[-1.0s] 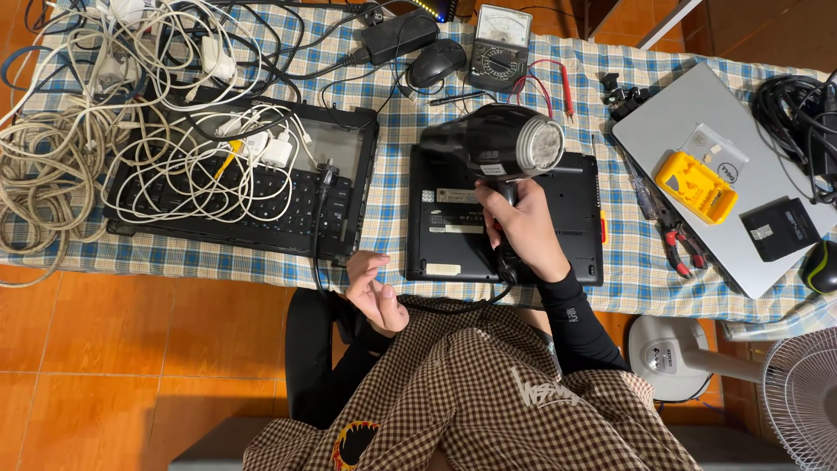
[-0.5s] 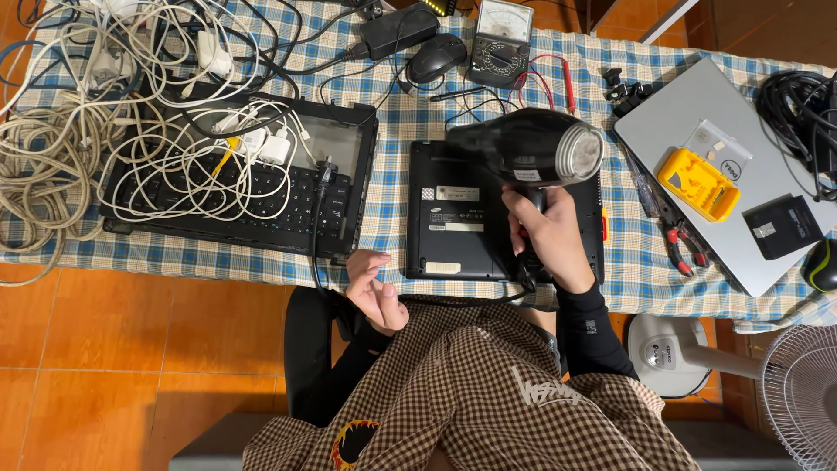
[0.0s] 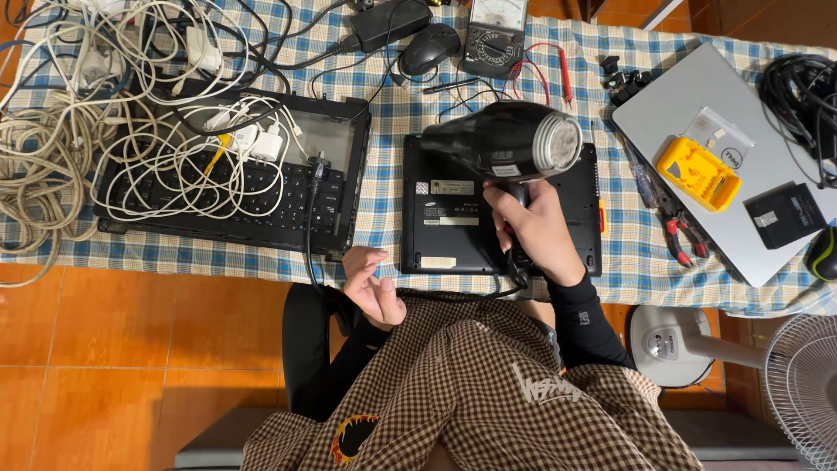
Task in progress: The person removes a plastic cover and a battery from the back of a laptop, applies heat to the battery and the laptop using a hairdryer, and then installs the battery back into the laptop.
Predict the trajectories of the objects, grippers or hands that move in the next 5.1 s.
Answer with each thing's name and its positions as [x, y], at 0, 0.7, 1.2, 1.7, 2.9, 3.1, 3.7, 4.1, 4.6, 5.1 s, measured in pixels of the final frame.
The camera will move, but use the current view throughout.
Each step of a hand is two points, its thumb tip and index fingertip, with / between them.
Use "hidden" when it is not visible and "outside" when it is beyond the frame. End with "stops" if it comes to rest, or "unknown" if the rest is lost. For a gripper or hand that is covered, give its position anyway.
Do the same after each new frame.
black hairdryer: [507, 149] [524, 170] [675, 203] [693, 250] [586, 294] [552, 251] [342, 71] [322, 67] [346, 62] [346, 62]
left hand: [387, 277]/[372, 263] [386, 280]/[373, 271] [388, 259]/[373, 247] [429, 243]/[414, 218] [400, 244]/[386, 213] [369, 249]/[350, 224] [303, 323]/[298, 293] outside [611, 433]/outside [718, 410]/[814, 404]
right hand: [493, 193]/[486, 193] [510, 211]/[506, 209] [636, 234]/[633, 237] [653, 285]/[646, 284] [579, 337]/[573, 332] [537, 293]/[526, 288] [332, 90]/[327, 112] [322, 89]/[337, 120] [432, 129]/[420, 130] [565, 109]/[548, 108]

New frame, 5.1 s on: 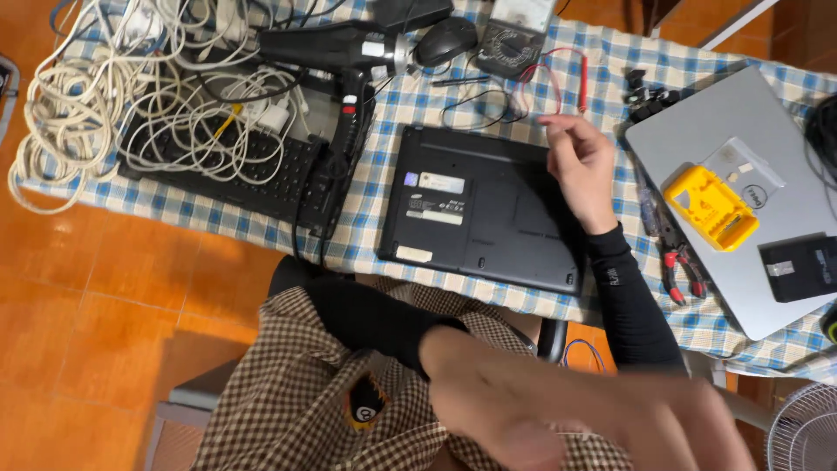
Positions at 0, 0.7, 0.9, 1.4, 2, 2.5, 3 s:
left hand: [553, 450]/[654, 466] [443, 121]/[438, 116] [423, 100]/[432, 106] [398, 85]/[427, 101] [403, 91]/[430, 106] [406, 89]/[431, 106] [395, 102]/[394, 95]
right hand: [554, 128]/[538, 125] [564, 140]/[549, 140] [567, 140]/[551, 141] [566, 143]/[550, 143] [569, 142]/[553, 142] [570, 143]/[554, 143] [588, 158]/[577, 145]

